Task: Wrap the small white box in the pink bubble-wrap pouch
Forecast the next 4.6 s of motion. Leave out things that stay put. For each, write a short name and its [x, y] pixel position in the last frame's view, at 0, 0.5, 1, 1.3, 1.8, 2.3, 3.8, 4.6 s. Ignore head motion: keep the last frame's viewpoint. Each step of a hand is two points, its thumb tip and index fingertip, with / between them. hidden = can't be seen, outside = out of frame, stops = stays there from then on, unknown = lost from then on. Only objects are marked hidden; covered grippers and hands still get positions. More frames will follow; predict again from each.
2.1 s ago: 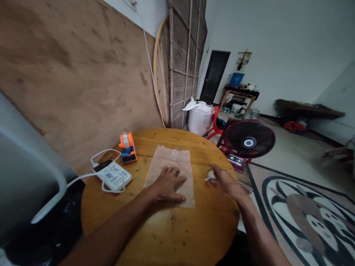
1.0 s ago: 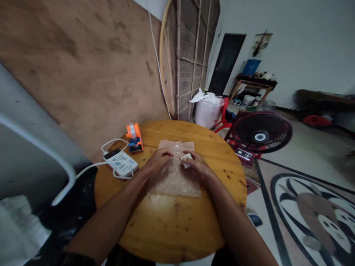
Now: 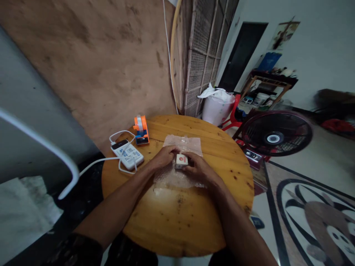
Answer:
pink bubble-wrap pouch: [181, 164] [181, 164] [181, 164] [181, 164] [182, 161] [182, 160] [184, 161] [188, 154]
left hand: [175, 156]/[182, 154] [178, 155]/[182, 150] [184, 166]/[192, 154] [183, 166]/[187, 156] [181, 165]/[187, 158] [182, 165]/[187, 158] [182, 165]/[187, 159] [184, 172]/[190, 161]
right hand: [184, 169]/[181, 153] [187, 169]/[184, 153] [188, 168]/[183, 153] [192, 169]/[190, 161] [187, 194]/[183, 187] [188, 183]/[186, 186] [189, 185]/[189, 190] [186, 180]/[183, 183]

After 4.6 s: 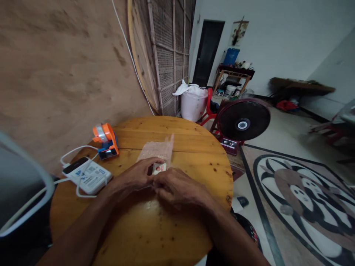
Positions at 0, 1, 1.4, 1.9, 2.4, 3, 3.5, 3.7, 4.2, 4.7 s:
pink bubble-wrap pouch: [156, 161] [159, 162] [160, 162] [162, 162] [160, 162] [163, 164] [162, 165] [162, 165] [160, 162] [158, 163]
left hand: [160, 179]/[166, 165] [158, 178]/[159, 171] [153, 172]/[157, 172] [155, 169]/[154, 171] [157, 169]/[156, 171] [159, 170]/[157, 172] [158, 170]/[157, 171] [159, 170]/[158, 171] [158, 169]/[158, 167] [153, 168]/[158, 167]
right hand: [161, 189]/[158, 194] [163, 172]/[162, 174] [170, 157]/[173, 169] [169, 170]/[173, 172] [169, 170]/[169, 166] [169, 170]/[166, 171] [171, 169]/[166, 171] [170, 168]/[165, 168] [161, 176]/[160, 176] [160, 175]/[158, 175]

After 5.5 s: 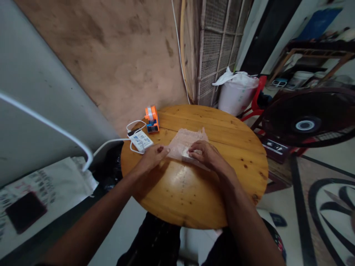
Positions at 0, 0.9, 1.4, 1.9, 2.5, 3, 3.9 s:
pink bubble-wrap pouch: [187, 146] [189, 146] [191, 144] [195, 143] [193, 144] [196, 147] [197, 147]
left hand: [169, 150]/[167, 153] [181, 148]/[176, 152] [181, 147]/[180, 150] [188, 150]/[187, 152] [187, 155]/[188, 160] [188, 155]/[189, 156] [187, 157]/[192, 153]
right hand: [190, 154]/[189, 153] [190, 154]/[189, 153] [190, 154]/[189, 154] [190, 155]/[188, 153] [192, 154]/[189, 153] [204, 138]/[203, 140] [208, 149]/[210, 150]

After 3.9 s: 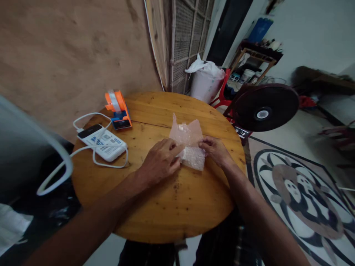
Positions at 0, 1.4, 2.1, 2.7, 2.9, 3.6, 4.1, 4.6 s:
pink bubble-wrap pouch: [187, 144] [187, 143] [184, 140] [179, 138] [179, 139] [180, 138] [180, 135] [181, 139]
left hand: [178, 158]/[182, 152] [178, 158]/[182, 154] [178, 158]/[183, 154] [178, 156]/[184, 142] [178, 157]/[184, 140] [175, 149]/[179, 144] [182, 150]/[180, 152] [180, 151]/[180, 152]
right hand: [198, 144]/[199, 145] [195, 154]/[198, 157] [188, 147]/[193, 132] [184, 149]/[190, 129] [186, 155]/[188, 133] [184, 158]/[184, 138] [184, 157]/[184, 136] [191, 124]/[190, 114]

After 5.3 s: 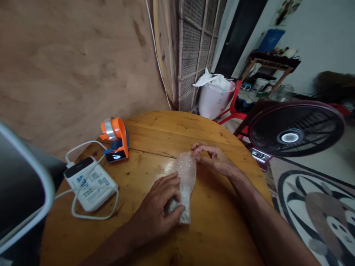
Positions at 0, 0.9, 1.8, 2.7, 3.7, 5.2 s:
pink bubble-wrap pouch: [184, 185] [183, 184] [183, 185] [182, 181] [181, 187] [173, 217]
left hand: [178, 204]/[179, 203] [176, 204]/[177, 204] [177, 205]/[180, 206] [178, 205]/[179, 205] [180, 204]/[179, 205] [169, 224]/[175, 217]
right hand: [196, 158]/[195, 158] [198, 150]/[195, 145] [193, 156]/[201, 163] [184, 160]/[189, 152] [181, 170]/[184, 167] [178, 234]/[174, 229]

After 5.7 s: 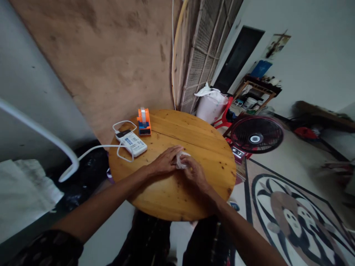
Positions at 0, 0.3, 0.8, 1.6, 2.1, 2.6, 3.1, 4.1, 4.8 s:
small white box: hidden hidden [185, 160] [186, 152] [185, 152] stops
pink bubble-wrap pouch: [181, 160] [181, 161] [186, 155] [187, 148] stops
left hand: [179, 166]/[183, 149] [180, 165]/[185, 153] [185, 156]/[187, 155] [187, 145]/[190, 143] [186, 145]/[188, 143] [187, 148]/[189, 142] [186, 147]/[188, 146] stops
right hand: [185, 169]/[181, 164] [185, 171]/[180, 164] [189, 162]/[188, 142] [187, 149]/[191, 136] [189, 149]/[193, 136] [189, 149]/[193, 137] [189, 149]/[192, 138] [189, 148]/[189, 140] [191, 151]/[193, 137]

